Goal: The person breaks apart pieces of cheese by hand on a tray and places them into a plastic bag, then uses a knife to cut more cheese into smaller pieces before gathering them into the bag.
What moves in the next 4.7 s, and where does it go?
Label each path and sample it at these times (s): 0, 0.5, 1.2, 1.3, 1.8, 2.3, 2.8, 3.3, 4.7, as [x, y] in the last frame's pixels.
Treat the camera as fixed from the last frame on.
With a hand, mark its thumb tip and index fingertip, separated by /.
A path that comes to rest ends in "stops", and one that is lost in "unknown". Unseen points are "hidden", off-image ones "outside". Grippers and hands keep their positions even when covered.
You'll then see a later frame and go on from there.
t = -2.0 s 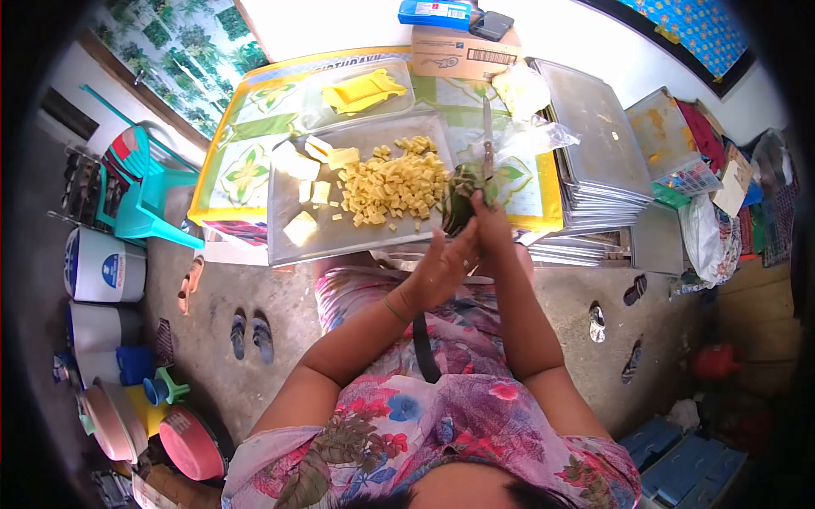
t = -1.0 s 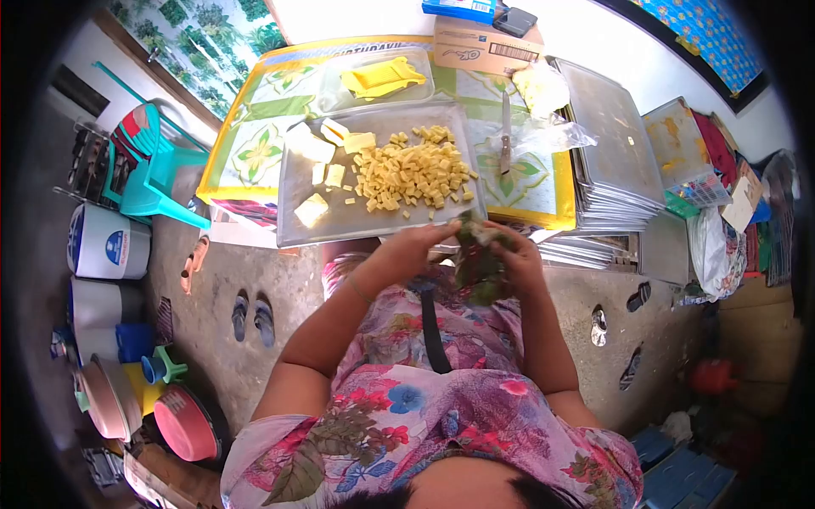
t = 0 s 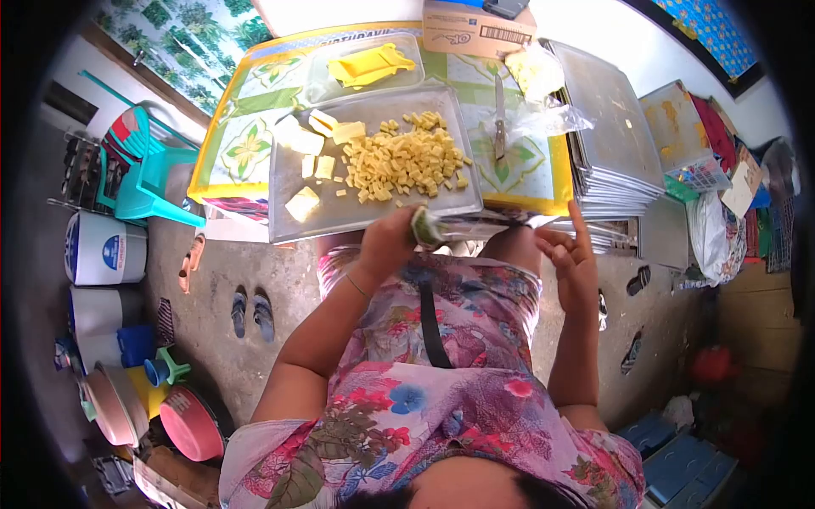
green patterned cloth with pink trim: [427, 229] [463, 282] [494, 212] [516, 183] [536, 167] stops
clear plastic bag: [550, 122] [550, 122] [550, 122] [550, 122] [548, 117] [454, 199] [444, 243] [407, 249] [388, 249]
left hand: [424, 237]/[421, 204] [477, 277]/[485, 257] [471, 239]/[467, 202] [455, 241]/[455, 205] [390, 241]/[391, 218] [418, 239]/[373, 185] [405, 256]/[415, 246] [380, 237]/[378, 238] [358, 260]/[361, 218]
right hand: [553, 250]/[567, 208] [472, 290]/[463, 239] [519, 190]/[518, 177] [546, 169]/[546, 155] [550, 118]/[556, 103] [450, 197]/[445, 181] [496, 171]/[496, 152] [431, 256]/[438, 221] [432, 239]/[426, 237]

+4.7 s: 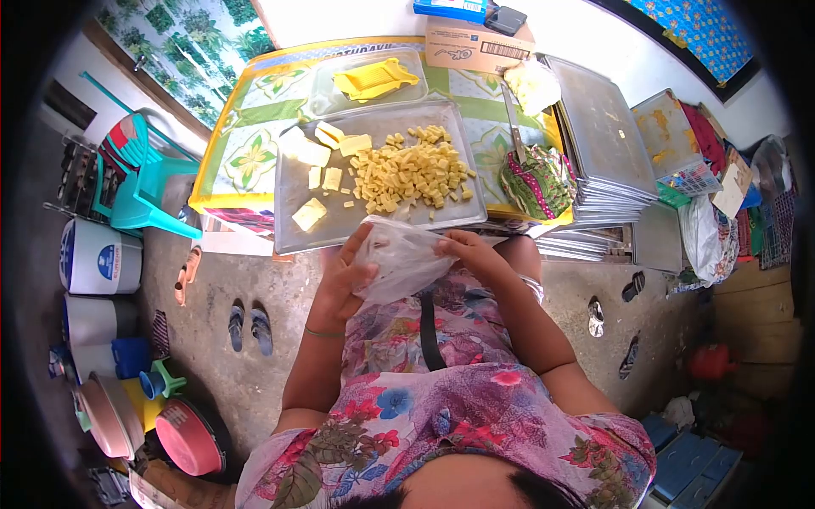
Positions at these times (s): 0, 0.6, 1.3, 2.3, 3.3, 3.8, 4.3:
clear plastic bag: [400, 258] [338, 193] [329, 183] [334, 173] [324, 183] [331, 186] [333, 188]
left hand: [374, 269]/[374, 228] [298, 203]/[282, 174] [329, 214]/[296, 198] [332, 198]/[301, 180] [294, 171]/[286, 165] [314, 196]/[294, 182] [318, 200]/[299, 187]
right hand: [441, 249]/[435, 247] [432, 186]/[442, 137] [426, 198]/[426, 148] [434, 154]/[430, 138] [355, 155]/[346, 146] [422, 135]/[422, 121] [433, 178]/[432, 144]

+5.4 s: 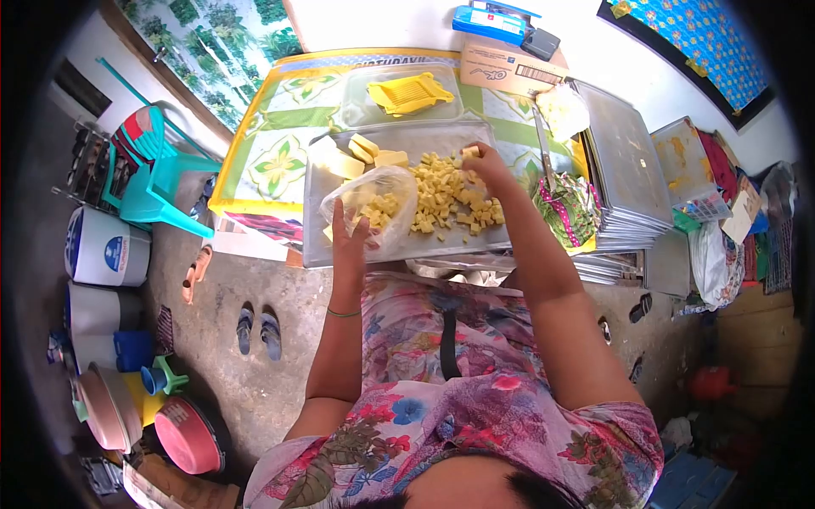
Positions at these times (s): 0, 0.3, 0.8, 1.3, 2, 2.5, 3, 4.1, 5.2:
clear plastic bag: [373, 209] [370, 211] [402, 154] [475, 107] [471, 123] stops
kitchen knife: [542, 148] [542, 148] [542, 148] [542, 148] [542, 148] [542, 148] [542, 148] [549, 143] [487, 134]
pile of diced cheese: [450, 196] [450, 196] [450, 196] [450, 196] [454, 178] [439, 179] [447, 184] [459, 191] [459, 191]
left hand: [365, 220]/[340, 200] [366, 211]/[337, 195] [374, 138]/[353, 92] [459, 72]/[442, 35] [432, 188]/[425, 180] [447, 221]/[428, 195] [453, 194]/[446, 169] [428, 168]/[432, 162] [439, 171]/[436, 168]
right hand: [463, 167]/[460, 153] [371, 183]/[371, 166] [424, 167]/[407, 153] [489, 97]/[491, 86] [473, 211]/[485, 180] [457, 232]/[467, 194] [467, 224]/[475, 192] [548, 166]/[556, 150] [463, 175]/[471, 162]

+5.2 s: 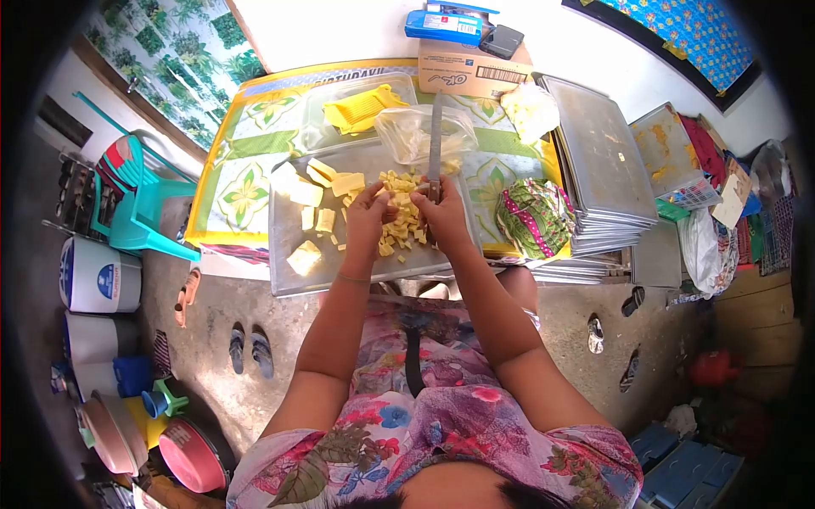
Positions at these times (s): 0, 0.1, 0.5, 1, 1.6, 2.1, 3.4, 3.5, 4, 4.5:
kitchen knife: [436, 150] [438, 150] [431, 149] [407, 237] [416, 249] [418, 242] [455, 220] [448, 221] [421, 227] [409, 231]
left hand: [389, 194]/[387, 190] [382, 193]/[380, 189] [400, 208]/[406, 201] [377, 214]/[385, 210] [375, 217]/[385, 214] [370, 216]/[382, 212] [398, 187]/[390, 175] [398, 207]/[384, 192] [376, 200]/[369, 189] [364, 197]/[363, 193]
right hand: [414, 196]/[423, 181] [416, 196]/[425, 181] [411, 197]/[419, 180] [431, 268]/[428, 248] [439, 281]/[435, 259] [443, 284]/[437, 265] [466, 270]/[456, 258] [461, 271]/[450, 258] [442, 273]/[439, 262] [426, 266]/[427, 257]

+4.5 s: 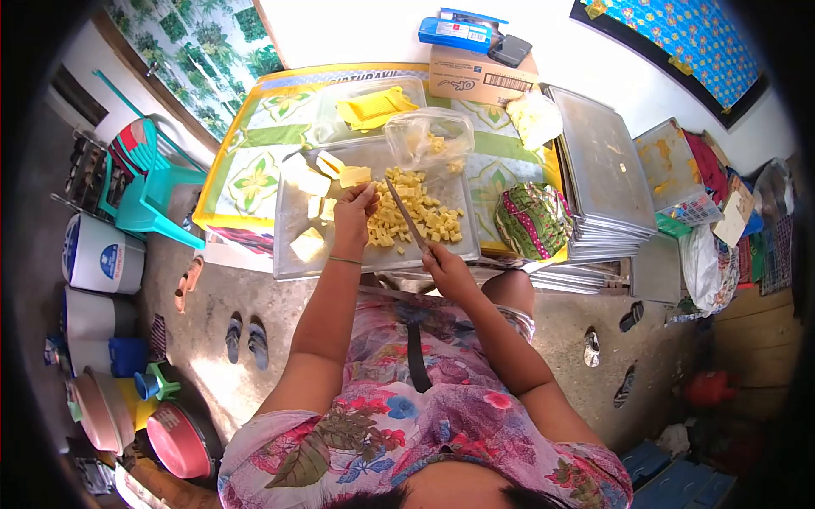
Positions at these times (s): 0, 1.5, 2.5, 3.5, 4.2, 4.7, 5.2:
kitchen knife: [409, 220] [413, 223] [441, 212] [431, 220] [412, 228] stops
left hand: [369, 188]/[369, 185] [374, 189]/[379, 184] [385, 226]/[393, 213] [395, 231]/[391, 218] [386, 206]/[393, 207] [383, 206]/[389, 209] [380, 199]/[388, 197]
right hand: [424, 257]/[425, 250] [432, 260]/[423, 255] [453, 256]/[444, 247] [443, 265]/[436, 257] [435, 272]/[436, 260] [438, 270]/[439, 254] [434, 275]/[425, 269]

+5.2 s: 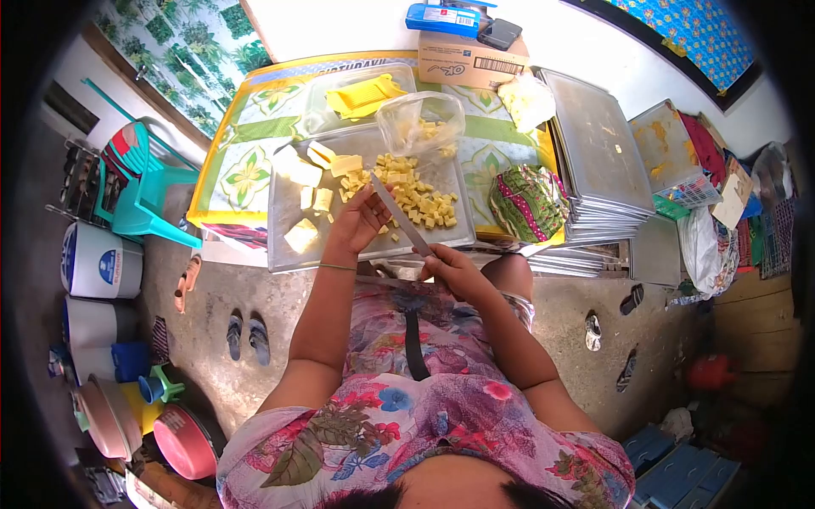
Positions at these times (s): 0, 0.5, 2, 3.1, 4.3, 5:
kitchen knife: [402, 219] [440, 197] [406, 217] [403, 219] [410, 217] [469, 195]
left hand: [371, 186]/[380, 183] [413, 126]/[416, 119] [377, 193]/[376, 189] [366, 192]/[368, 186] [371, 174]/[377, 171] [389, 142]/[390, 133]
right hand: [428, 260]/[420, 254] [451, 242]/[442, 233] [429, 259]/[428, 248] [431, 258]/[429, 242] [433, 257]/[423, 250] [473, 239]/[470, 229]

